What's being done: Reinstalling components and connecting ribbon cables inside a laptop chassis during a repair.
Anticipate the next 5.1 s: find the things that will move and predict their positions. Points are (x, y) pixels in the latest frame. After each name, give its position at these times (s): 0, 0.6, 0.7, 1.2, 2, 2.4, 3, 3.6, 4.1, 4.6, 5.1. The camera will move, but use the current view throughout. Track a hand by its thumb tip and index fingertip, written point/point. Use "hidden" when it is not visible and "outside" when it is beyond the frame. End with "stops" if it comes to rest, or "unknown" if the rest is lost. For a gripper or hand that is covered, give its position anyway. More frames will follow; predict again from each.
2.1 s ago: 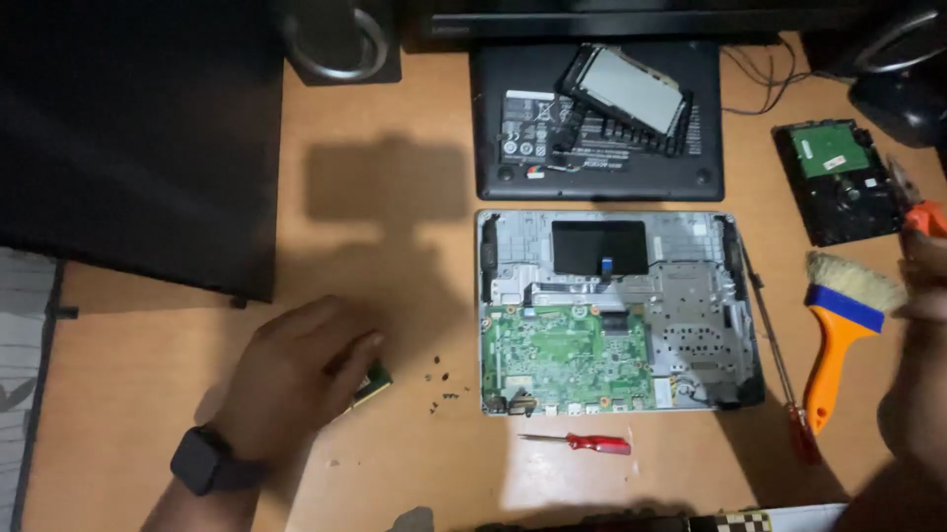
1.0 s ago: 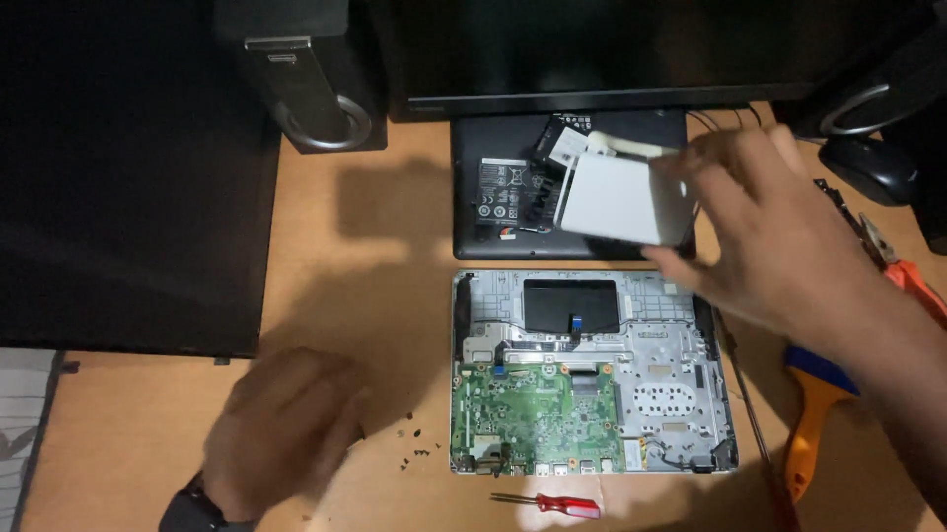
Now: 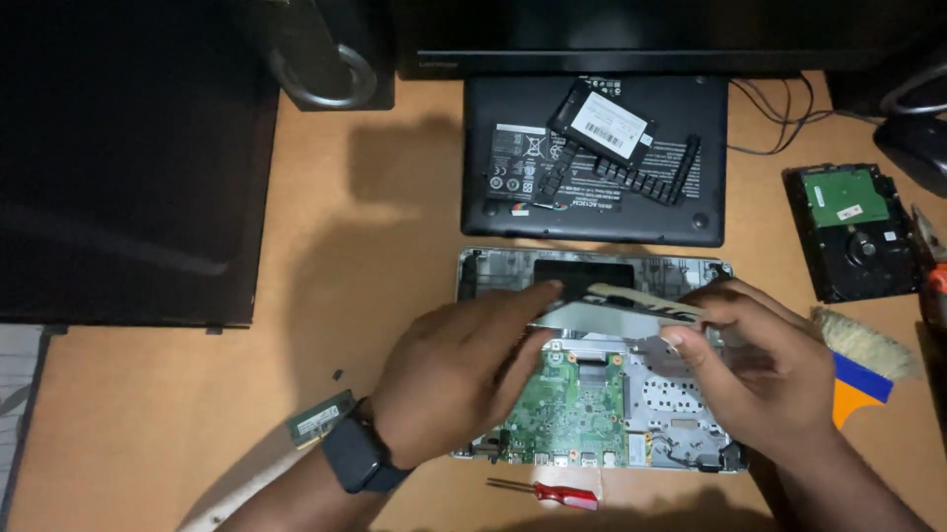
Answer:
silver laptop touchpad: (618, 310) (630, 273) (610, 252) (666, 225) (625, 297) (629, 294) (620, 290) (635, 266) (584, 281) stops
left hand: (547, 342)/(558, 286) (587, 290)/(574, 283) (573, 280)/(565, 263) (615, 244)/(601, 256) (627, 253)/(592, 276) (605, 231)/(638, 224) (540, 287)/(556, 221) (547, 263)/(560, 220) (535, 321)/(545, 308) (523, 352)/(545, 319) (524, 350)/(543, 317)
right hand: (670, 334)/(692, 333) (652, 349)/(644, 320) (660, 336)/(655, 304) (763, 293)/(785, 278) (662, 350)/(674, 312) (674, 341)/(697, 326) (660, 346)/(672, 323) (697, 289)/(719, 290) (640, 337)/(652, 334) (636, 357)/(638, 333) (634, 350)/(639, 331)

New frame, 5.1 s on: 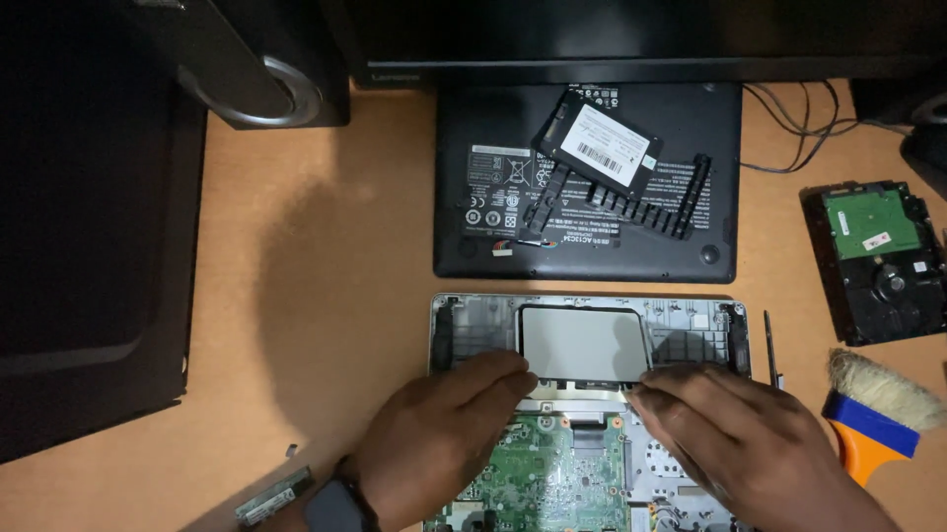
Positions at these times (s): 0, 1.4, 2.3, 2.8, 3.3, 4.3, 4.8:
silver laptop touchpad: (583, 347) (583, 346) (581, 346) (620, 377) (550, 356) (589, 357) (591, 356)
left hand: (509, 413)/(530, 375) (510, 414)/(532, 373) (506, 398)/(533, 372) (576, 454)/(560, 372) (558, 416)/(561, 423) (531, 394)/(550, 360) (532, 394)/(553, 360)
right hand: (637, 421)/(643, 399) (642, 420)/(640, 396) (637, 409)/(642, 397) (676, 520)/(663, 465) (591, 523)/(598, 458) (654, 410)/(652, 403) (655, 409)/(654, 388)

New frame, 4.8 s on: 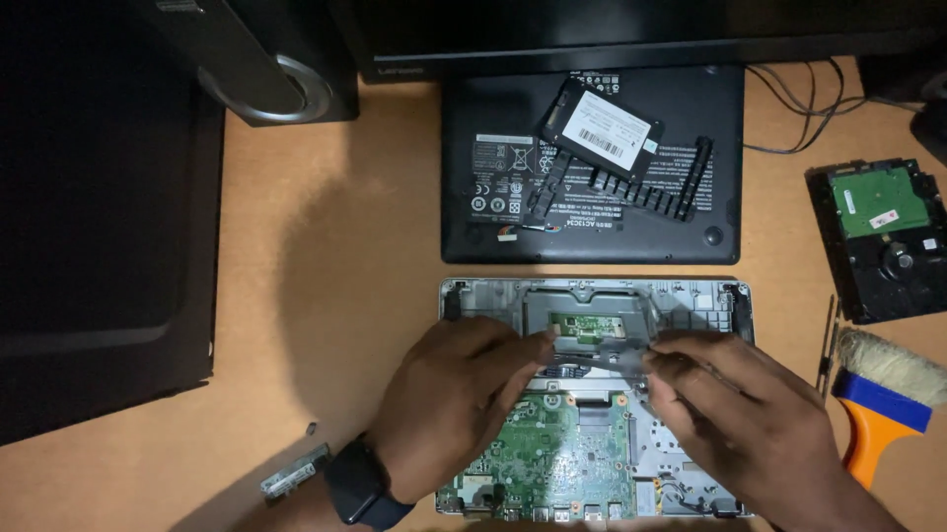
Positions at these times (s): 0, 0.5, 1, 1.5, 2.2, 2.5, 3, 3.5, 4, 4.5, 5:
black ribbon cable with blue tip: hidden hidden hidden (580, 367) (580, 367) (576, 367) (571, 372) (573, 372) (545, 378) (577, 372) (577, 372)
left hand: (533, 368)/(553, 335) (538, 370)/(549, 339) (538, 363)/(551, 339) (543, 363)/(545, 331) (544, 361)/(540, 350) (547, 362)/(539, 349) (546, 362)/(542, 349) (547, 361)/(543, 349) (545, 359)/(548, 346) (544, 365)/(540, 361) (546, 363)/(548, 348)
right hand: (653, 381)/(650, 360) (648, 381)/(642, 365) (648, 376)/(638, 358) (650, 352)/(643, 336) (618, 443)/(616, 342) (606, 436)/(592, 348) (610, 441)/(583, 360) (606, 440)/(587, 349) (593, 463)/(547, 384) (615, 429)/(595, 365) (671, 390)/(653, 361)

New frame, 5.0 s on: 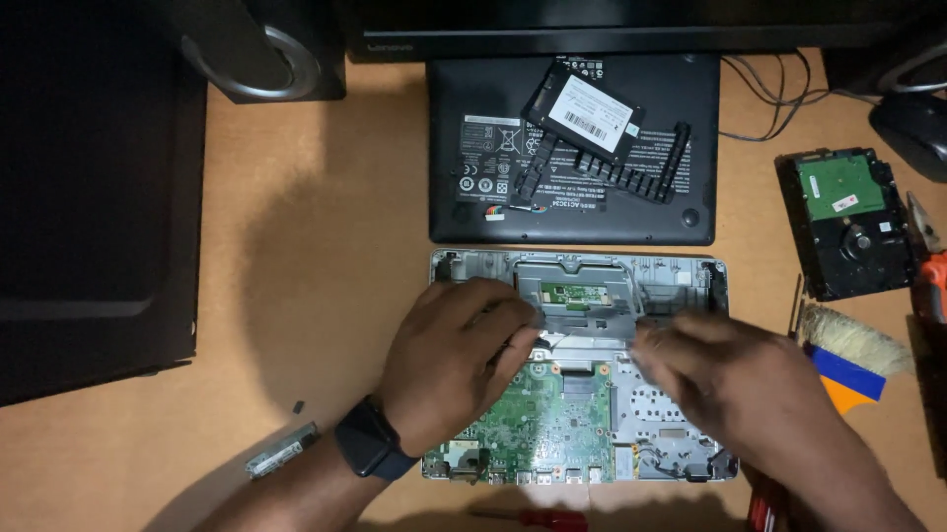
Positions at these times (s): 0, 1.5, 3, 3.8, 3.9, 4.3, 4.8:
silver laptop touchpad: (576, 299) (576, 298) (575, 300) (575, 300) (578, 301) (579, 304) (640, 266)
left hand: (533, 335)/(535, 320) (532, 333)/(530, 327) (532, 336)/(533, 310) (532, 337)/(527, 321) (532, 336)/(527, 321) (526, 342)/(519, 339) (490, 321)/(508, 310)
right hand: (650, 363)/(633, 337) (606, 355)/(628, 361) (605, 372)/(612, 349) (658, 320)/(649, 303) (655, 308)/(643, 296) (632, 318)/(641, 289) (682, 292)/(700, 300)

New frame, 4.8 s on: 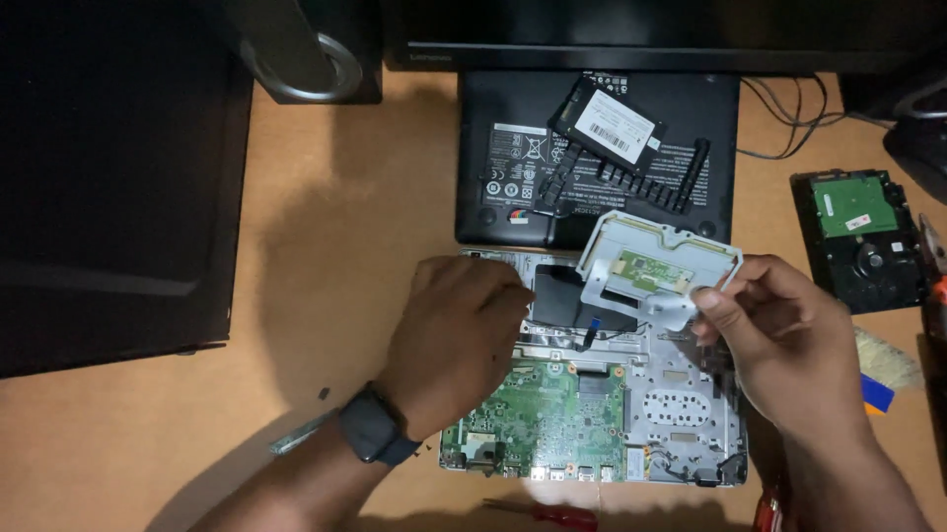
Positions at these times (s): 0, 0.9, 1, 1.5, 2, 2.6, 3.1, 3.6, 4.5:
silver laptop touchpad: (657, 270) (642, 261) (636, 264) (644, 273) (622, 286) (584, 285) (582, 296) (576, 305) (593, 299)
thin black wire: (555, 327) (569, 327) (571, 327) (578, 331) (588, 326) (580, 328) (586, 316) (588, 321) (575, 321)
left hand: (511, 317)/(530, 306) (493, 317)/(526, 313) (494, 322)/(527, 317) (512, 323)/(538, 335) (559, 316)/(556, 329) (543, 317)/(542, 328) (543, 314)/(537, 326) (552, 326)/(544, 327) (506, 278)/(517, 270)
right hand: (697, 297)/(715, 305) (687, 281)/(704, 275) (684, 284)/(699, 278) (690, 291)/(700, 278) (670, 299)/(678, 275) (623, 285)/(649, 290) (628, 314)/(633, 267) (636, 305)/(638, 262) (638, 352)/(643, 332)

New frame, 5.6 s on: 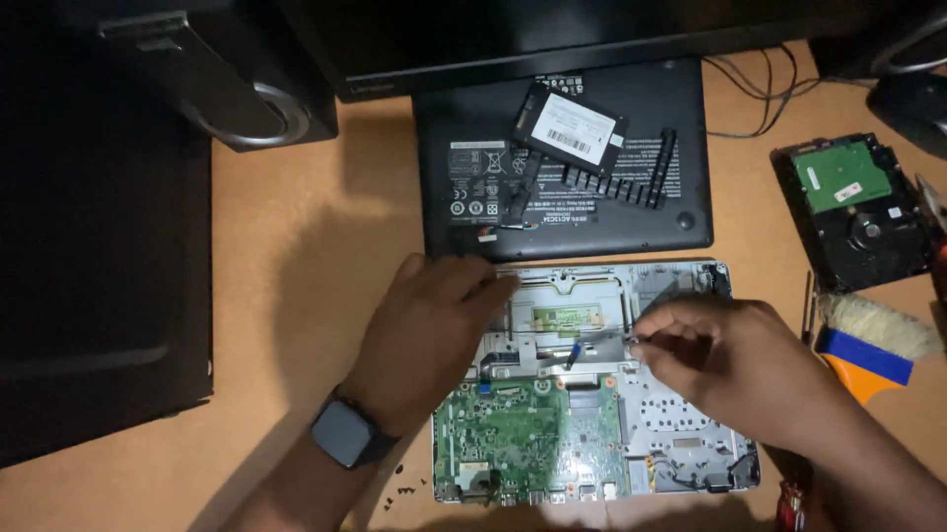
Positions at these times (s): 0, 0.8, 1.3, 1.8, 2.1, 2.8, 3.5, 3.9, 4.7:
left hand: (477, 314)/(513, 283) (489, 307)/(514, 285) (491, 312)/(510, 298) (510, 337)/(509, 308) (509, 325)/(507, 305) (497, 337)/(507, 339) (529, 355)/(530, 329) (538, 360)/(538, 334) (546, 359)/(540, 344)
right hand: (643, 357)/(636, 351) (640, 353)/(650, 346) (639, 349)/(650, 347) (639, 348)/(648, 344) (643, 334)/(650, 335) (688, 373)/(627, 341) (627, 389)/(615, 356) (617, 373)/(609, 363) (616, 360)/(607, 365)

